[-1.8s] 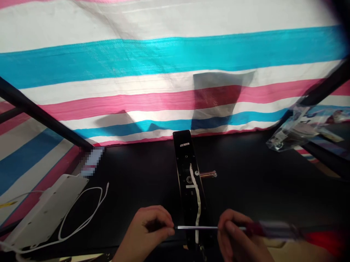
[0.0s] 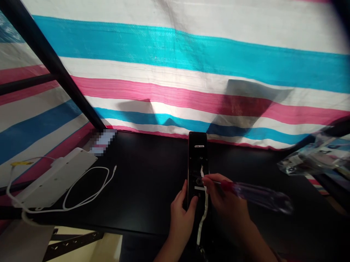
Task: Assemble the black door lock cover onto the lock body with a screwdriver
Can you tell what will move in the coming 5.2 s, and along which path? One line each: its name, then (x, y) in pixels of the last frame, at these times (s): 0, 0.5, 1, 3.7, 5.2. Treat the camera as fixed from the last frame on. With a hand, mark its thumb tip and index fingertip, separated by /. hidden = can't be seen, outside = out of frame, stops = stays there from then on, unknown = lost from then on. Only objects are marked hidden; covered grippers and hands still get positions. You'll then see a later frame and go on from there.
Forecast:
black door lock panel with white cable: (198, 188) (197, 189) (198, 188) (194, 204) (196, 183)
screwdriver with clear and red handle: (243, 191) (226, 172) (248, 181) (227, 164) hidden
right hand: (203, 180)/(202, 181) (192, 171)/(191, 169) (207, 169)/(215, 188) (206, 151)/(202, 152) (207, 145)/(207, 151)

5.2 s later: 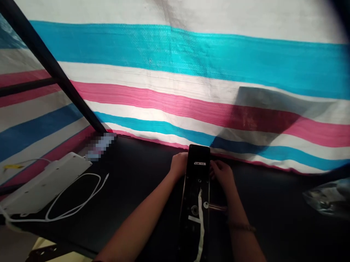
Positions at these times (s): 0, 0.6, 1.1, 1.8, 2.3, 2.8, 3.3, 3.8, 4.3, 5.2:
left hand: (192, 159)/(190, 162) (190, 157)/(189, 162) (191, 158)/(190, 162) (189, 154)/(190, 156) (196, 149)/(198, 146) (193, 149)/(195, 145) (192, 149)/(194, 146) (187, 148)/(196, 152) stops

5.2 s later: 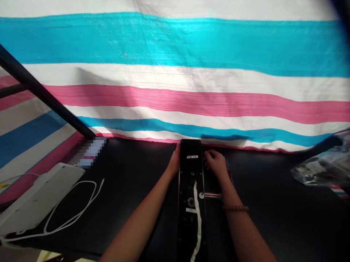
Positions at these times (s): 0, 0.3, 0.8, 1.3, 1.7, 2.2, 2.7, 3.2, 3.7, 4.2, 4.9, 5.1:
left hand: (179, 143)/(191, 146) (179, 144)/(192, 147) (183, 145)/(193, 148) (184, 144)/(187, 148) (183, 144)/(182, 144) (184, 145)/(181, 144) (185, 145)/(182, 144) (186, 146)/(182, 145) (187, 147)/(181, 151) (186, 147)/(184, 148) stops

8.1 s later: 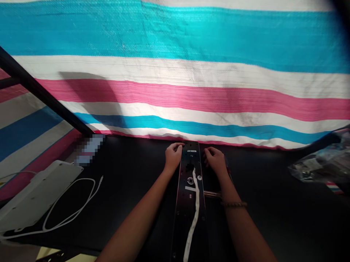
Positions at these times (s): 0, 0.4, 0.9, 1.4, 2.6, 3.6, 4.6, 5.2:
black door lock panel with white cable: (190, 195) (190, 195) (190, 196) (190, 196) (192, 201) (193, 202) (192, 203) (191, 204)
right hand: (204, 149)/(204, 154) (204, 149)/(204, 155) (204, 149)/(204, 154) (204, 149)/(204, 154) (208, 199)/(204, 191) stops

